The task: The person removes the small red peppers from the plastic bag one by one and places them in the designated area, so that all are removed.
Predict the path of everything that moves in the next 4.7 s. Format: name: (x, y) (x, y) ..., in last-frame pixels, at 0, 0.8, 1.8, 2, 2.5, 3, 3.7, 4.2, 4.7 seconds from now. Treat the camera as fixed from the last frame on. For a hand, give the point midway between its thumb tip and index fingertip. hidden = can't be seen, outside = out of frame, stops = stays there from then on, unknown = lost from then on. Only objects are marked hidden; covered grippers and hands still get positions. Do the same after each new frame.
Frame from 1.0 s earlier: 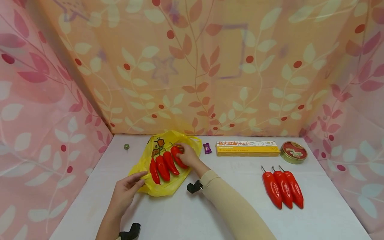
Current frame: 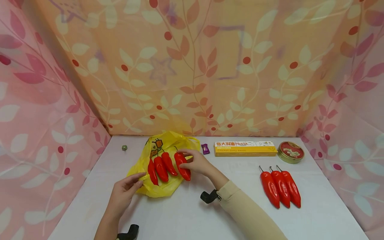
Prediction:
red pepper: (183, 167) (203, 165) (235, 171) (242, 172) (254, 182) (258, 188) (260, 190) stops
right hand: (177, 159) (199, 154) (235, 160) (242, 161) (253, 171) (254, 177) (253, 173) (236, 165) (217, 159)

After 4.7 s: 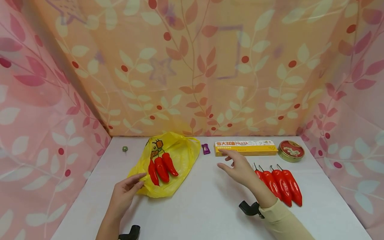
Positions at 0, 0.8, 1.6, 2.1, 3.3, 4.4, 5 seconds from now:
red pepper: (169, 164) (169, 164) (170, 165) (170, 164) (189, 168) (230, 174) (247, 184)
right hand: (217, 158) (185, 154) (164, 155) (165, 160) (183, 157) (227, 163) (243, 174)

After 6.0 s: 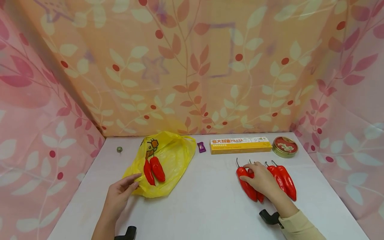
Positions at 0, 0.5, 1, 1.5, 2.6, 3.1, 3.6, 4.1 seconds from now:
red pepper: (157, 169) (157, 169) (157, 169) (157, 169) (157, 169) (157, 169) (163, 167) (170, 168)
right hand: (242, 174) (237, 166) (213, 158) (191, 152) (153, 158) (150, 167) (155, 162) (161, 160)

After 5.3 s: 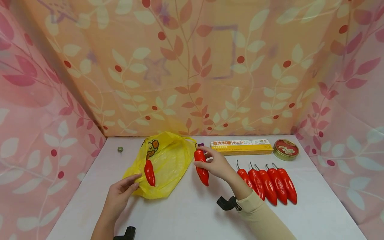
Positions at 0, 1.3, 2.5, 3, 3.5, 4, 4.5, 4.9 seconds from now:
red pepper: (202, 167) (233, 182) stops
right hand: (195, 156) (229, 172) (225, 167) (205, 160) (179, 156) (154, 156) (147, 161) (143, 166)

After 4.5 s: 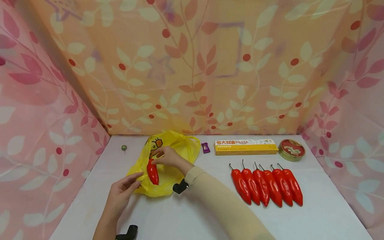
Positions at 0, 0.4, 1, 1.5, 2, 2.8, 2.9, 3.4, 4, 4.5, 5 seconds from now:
red pepper: (153, 172) (153, 172) (157, 169) (166, 167) (181, 166) (207, 175) (209, 176) (222, 180) (229, 186) (232, 190) (232, 189)
right hand: (150, 160) (146, 165) (150, 163) (158, 159) (173, 157) (199, 164) (202, 165) (216, 169) (221, 176) stops

